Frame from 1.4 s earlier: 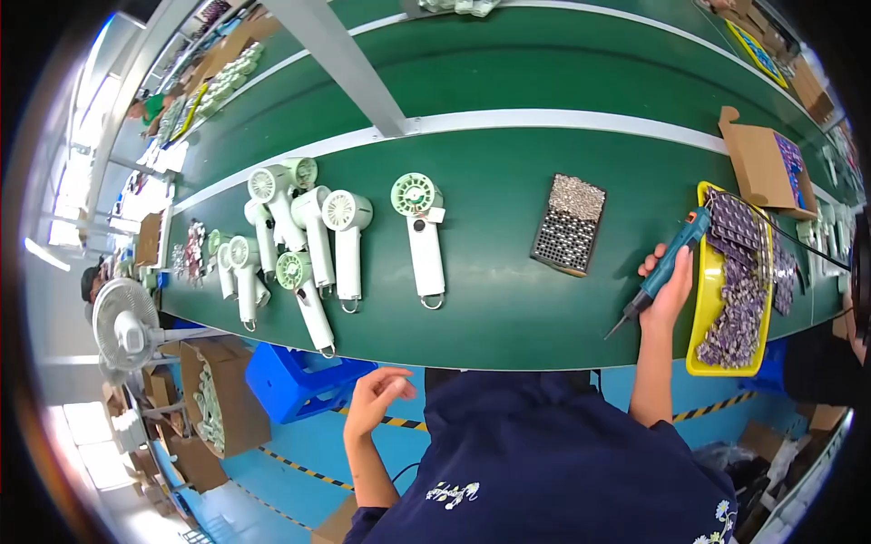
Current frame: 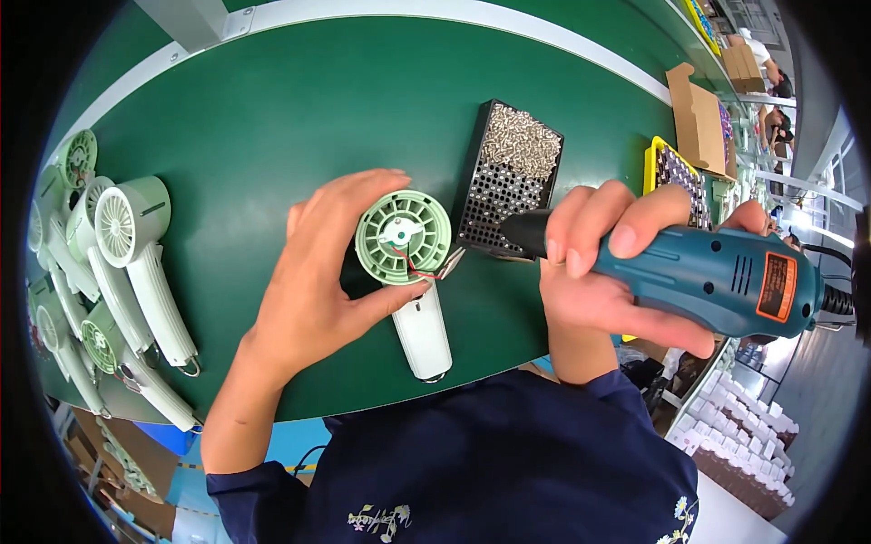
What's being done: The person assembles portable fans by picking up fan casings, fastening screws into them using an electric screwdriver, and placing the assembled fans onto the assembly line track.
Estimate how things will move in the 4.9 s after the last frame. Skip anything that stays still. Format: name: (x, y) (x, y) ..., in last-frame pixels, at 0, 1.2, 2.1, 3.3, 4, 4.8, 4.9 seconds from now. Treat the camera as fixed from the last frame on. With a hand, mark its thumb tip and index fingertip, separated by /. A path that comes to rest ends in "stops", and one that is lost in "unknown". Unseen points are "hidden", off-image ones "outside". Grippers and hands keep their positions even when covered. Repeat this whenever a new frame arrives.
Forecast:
teal electric screwdriver: (680, 272) (721, 372) (715, 318) (669, 244) (698, 214) (690, 217) (698, 219)
pale green handheld fan: (414, 283) (429, 275) hidden (440, 271) (409, 276) stops

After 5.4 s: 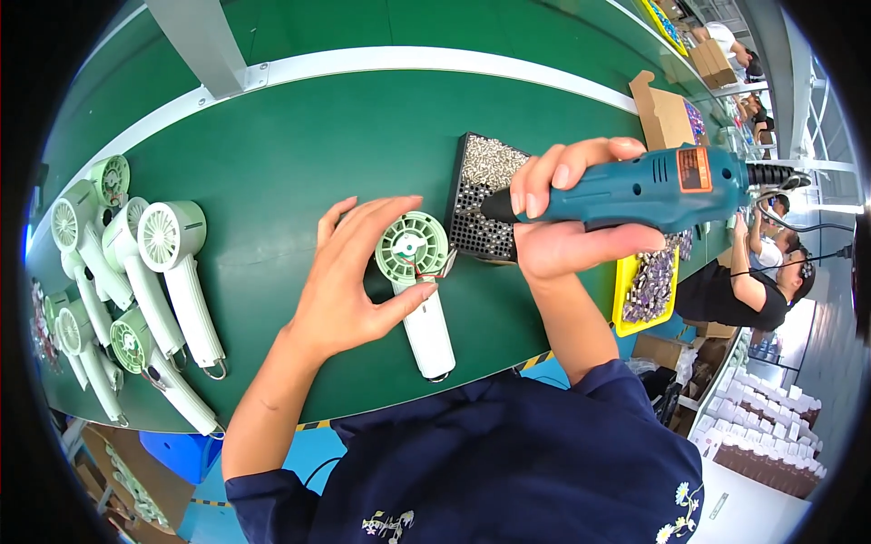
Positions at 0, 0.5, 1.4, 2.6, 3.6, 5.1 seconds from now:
teal electric screwdriver: (629, 192) (618, 184) (670, 267) (598, 244) (624, 239) (528, 294)
left hand: (423, 291)/(416, 206) (422, 286)/(414, 208) (417, 278)/(404, 202) (423, 274)/(406, 197) (412, 276)/(401, 203) (419, 274)/(405, 196)
right hand: (666, 277)/(619, 133) (652, 269)/(604, 126) (718, 411)/(754, 196) (628, 391)/(572, 165) (655, 337)/(619, 174) outside/(606, 202)

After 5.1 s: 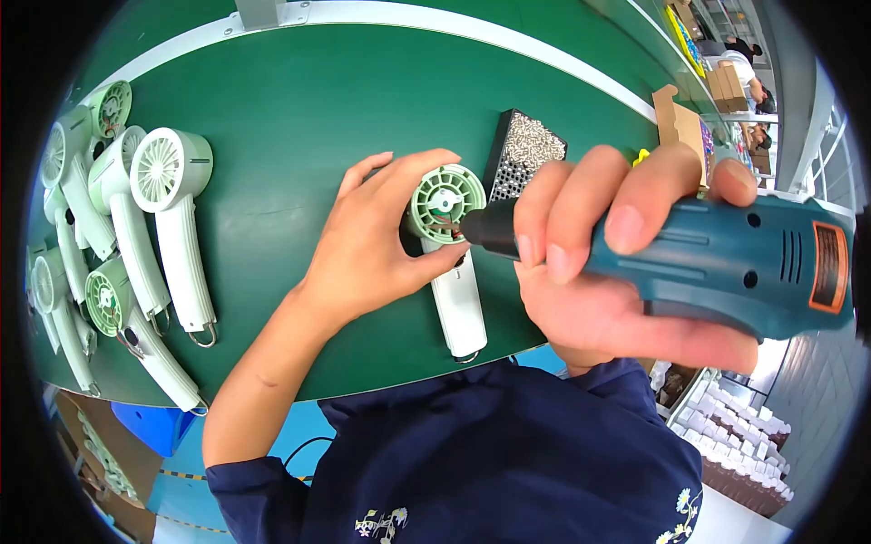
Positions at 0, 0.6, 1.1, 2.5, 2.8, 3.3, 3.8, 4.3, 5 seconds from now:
teal electric screwdriver: (687, 258) (673, 256) (636, 245) (679, 237) (681, 239) (677, 238) (697, 247) (684, 260) (670, 245)
pale green handheld fan: (450, 258) (449, 256) (446, 256) (487, 181) (492, 183) (478, 182) (499, 172) (472, 175) (468, 177)
left hand: (451, 245)/(453, 159) (453, 248)/(457, 162) (463, 238)/(462, 156) (418, 234)/(420, 207) (443, 249)/(435, 213) (446, 250)/(434, 213) (444, 255)/(417, 209) (464, 271)/(462, 248) (462, 274)/(469, 262)
right hand: (712, 498)/(814, 196) (618, 452)/(594, 161) (635, 393)/(587, 169) (681, 322)/(681, 192) (680, 328)/(686, 196) (688, 322)/(673, 185) (723, 320)/(724, 201) (729, 328)/(719, 206) (720, 325)/(689, 185)

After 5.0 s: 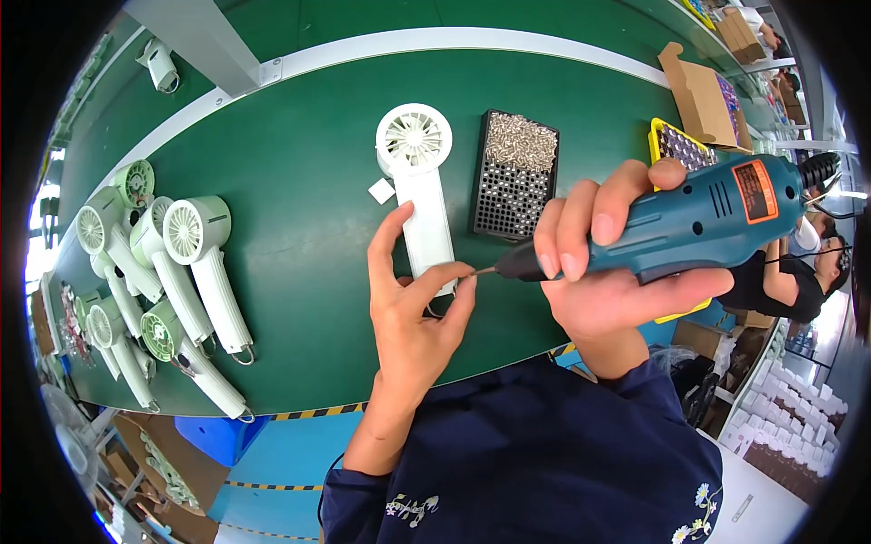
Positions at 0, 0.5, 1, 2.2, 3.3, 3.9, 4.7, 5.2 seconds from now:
teal electric screwdriver: (660, 228) (658, 281) (617, 363) (700, 243) (660, 206) (702, 216) (667, 204) (718, 234)
pale green handheld fan: (421, 199) (420, 202) (417, 205) (381, 105) outside stops
pale green handheld fan: (208, 272) (208, 272) (208, 272) (208, 272) (212, 257) (401, 269) (420, 285) (426, 275)
left hand: (465, 283)/(466, 271) (467, 286)/(466, 265) (460, 286)/(455, 233) (400, 186)/(405, 131) (229, 264)/(173, 221) (404, 263)/(352, 204) (447, 288)/(355, 212) (455, 273)/(377, 197)
right hand: (738, 316)/(668, 152) (689, 397)/(623, 240) (621, 466)/(603, 327) (755, 285)/(737, 203) (711, 224)/(666, 166) (723, 297)/(701, 165) (681, 321)/(658, 153) (754, 359)/(765, 160)

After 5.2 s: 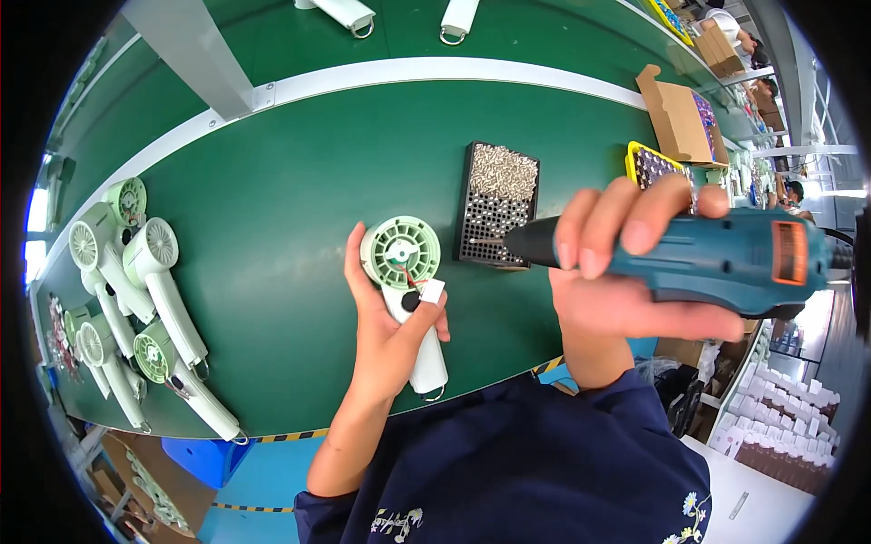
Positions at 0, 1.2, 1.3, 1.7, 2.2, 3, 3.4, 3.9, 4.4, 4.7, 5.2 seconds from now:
teal electric screwdriver: (680, 256) (657, 242) (653, 243) (665, 282) (650, 308) (625, 252) (627, 245) (678, 311) (571, 268) (492, 182) (598, 156)
pale green handheld fan: (411, 302) (395, 304) (394, 303) (386, 304) (386, 304) (386, 304) (386, 304) (386, 304) (397, 304) (403, 305) (412, 300)
left hand: (438, 299)/(363, 227) (418, 295)/(341, 249) (417, 295)/(339, 253) (393, 331)/(360, 295) (422, 333)/(416, 318) (426, 342)/(413, 333) (436, 351)/(425, 339) (430, 308)/(387, 208) (427, 284)/(395, 213) (437, 284)/(394, 217) (426, 278)/(392, 216)
right hand: (723, 363)/(723, 187) (734, 339)/(718, 172) (731, 340)/(716, 174) (736, 345)/(716, 217) (739, 365)/(710, 236) (717, 265)/(662, 188) (725, 259)/(663, 170) (715, 420)/(744, 251) (578, 405)/(497, 180) (556, 357)/(417, 138) (692, 277)/(583, 87)

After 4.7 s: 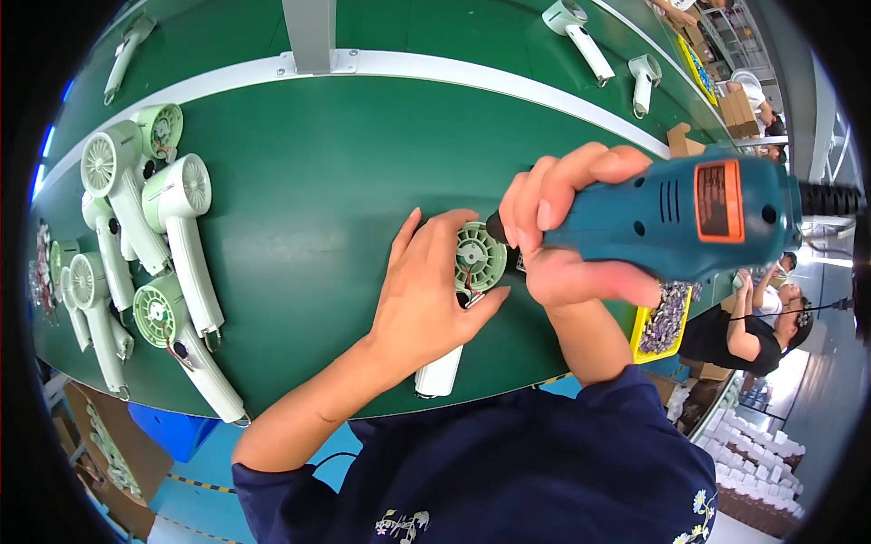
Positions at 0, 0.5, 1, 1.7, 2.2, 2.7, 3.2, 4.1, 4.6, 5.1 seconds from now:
teal electric screwdriver: (646, 218) (689, 214) (680, 243) (698, 280) (696, 318) (668, 269) (723, 264) (679, 249) (718, 309) (659, 236)
pale green handheld fan: (457, 302) (464, 299) (463, 300) (472, 303) (482, 301) (502, 302) (476, 295) (476, 302) (483, 301) (488, 303)
left hand: (494, 288)/(472, 216) (484, 280)/(469, 215) (473, 290)/(460, 217) (445, 292)/(478, 224) (456, 282)/(478, 224) (495, 282)/(497, 227) (457, 282)/(465, 222) (451, 287)/(466, 225) (460, 282)/(477, 225) (456, 288)/(483, 220)
right hand: (650, 353)/(601, 164) (727, 310)/(693, 163) (701, 312)/(689, 200) (710, 361)/(722, 234) (706, 413)/(733, 271) (675, 333)/(652, 222) (741, 337)/(726, 213) (685, 318)/(676, 200) (762, 385)/(779, 263) (742, 277)/(696, 176)

